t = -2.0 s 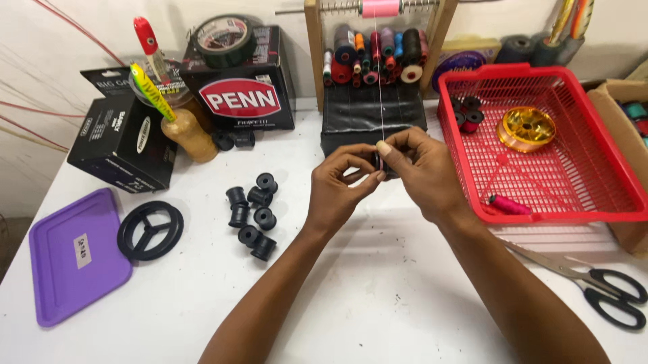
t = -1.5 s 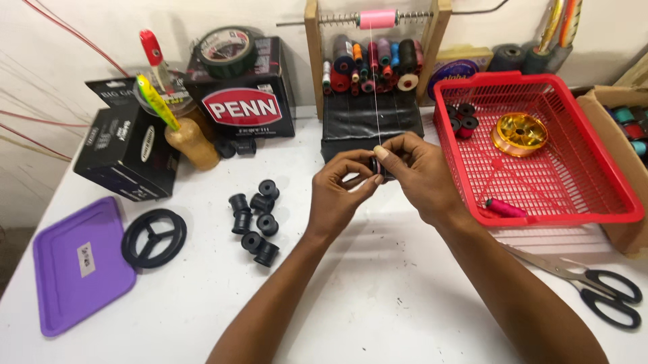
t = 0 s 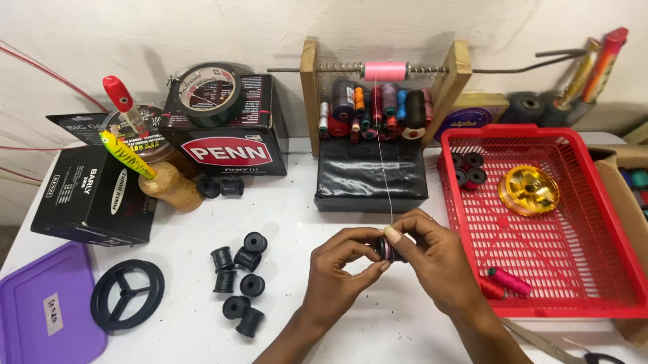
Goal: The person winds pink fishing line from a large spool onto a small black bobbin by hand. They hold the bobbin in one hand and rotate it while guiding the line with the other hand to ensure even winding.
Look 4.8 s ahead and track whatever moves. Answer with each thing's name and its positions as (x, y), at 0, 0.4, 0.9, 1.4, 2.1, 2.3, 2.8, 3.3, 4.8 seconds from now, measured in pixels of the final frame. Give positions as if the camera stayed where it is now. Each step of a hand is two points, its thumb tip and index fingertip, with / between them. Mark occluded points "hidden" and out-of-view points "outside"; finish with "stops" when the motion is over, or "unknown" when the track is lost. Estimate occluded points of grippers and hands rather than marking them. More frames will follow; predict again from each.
small black bobbin with pink line: (390, 249) (389, 251) (397, 233) (395, 204) (393, 195) (392, 195) (392, 194) (395, 190) (399, 195)
left hand: (387, 262)/(377, 261) (388, 263)/(378, 263) (396, 245)/(386, 245) (393, 218)/(385, 216) (393, 208)/(384, 206) (394, 208)/(384, 203) (389, 202)/(381, 201) (391, 201)/(384, 201) (401, 207)/(391, 206)
right hand: (387, 233)/(386, 238) (389, 235)/(387, 239) (395, 215)/(394, 222) (390, 181)/(390, 183) (390, 172)/(392, 176) (391, 173)/(390, 177) (390, 174)/(390, 179) (393, 173)/(393, 178) (396, 173)/(396, 178)

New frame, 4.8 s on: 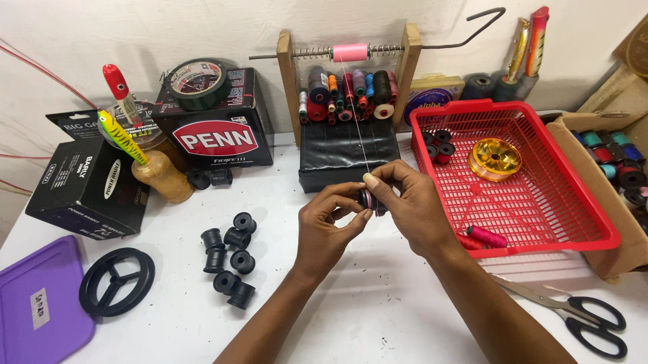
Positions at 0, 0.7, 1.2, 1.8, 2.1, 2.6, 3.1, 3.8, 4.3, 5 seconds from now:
small black bobbin with pink line: (371, 199) (369, 199) (368, 200) (365, 199) (364, 198) (365, 199) (363, 199) (357, 204) stops
left hand: (372, 211)/(363, 212) (373, 209)/(363, 213) (372, 211)/(363, 216) (373, 213)/(360, 209) (370, 211)/(352, 197) (374, 215)/(352, 195) (370, 213)/(351, 193) (366, 215)/(342, 182) (364, 217)/(350, 195) (362, 215)/(350, 195)
right hand: (366, 177)/(366, 183) (366, 179)/(366, 185) (367, 178)/(368, 184) (367, 180)/(366, 186) (364, 181)/(365, 186) (365, 181)/(366, 188) (362, 182)/(365, 188) (357, 186)/(356, 189) (356, 191)/(355, 195) (356, 191)/(356, 196)

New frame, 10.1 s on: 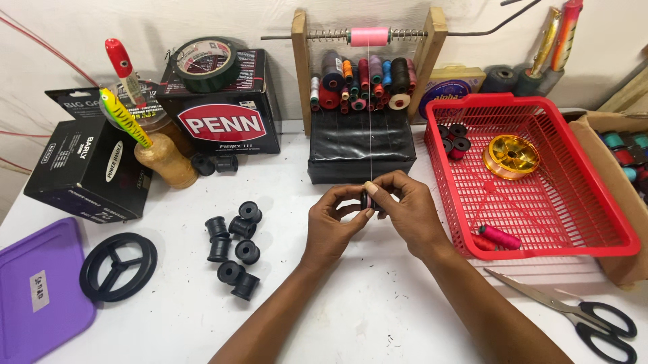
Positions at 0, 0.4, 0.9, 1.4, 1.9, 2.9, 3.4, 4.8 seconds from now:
left hand: (375, 212)/(362, 192) (375, 211)/(360, 196) (376, 211)/(362, 206) (376, 212)/(363, 210) (373, 210)/(359, 210) (374, 211)/(361, 211) (378, 214)/(361, 211) (378, 220)/(356, 189)

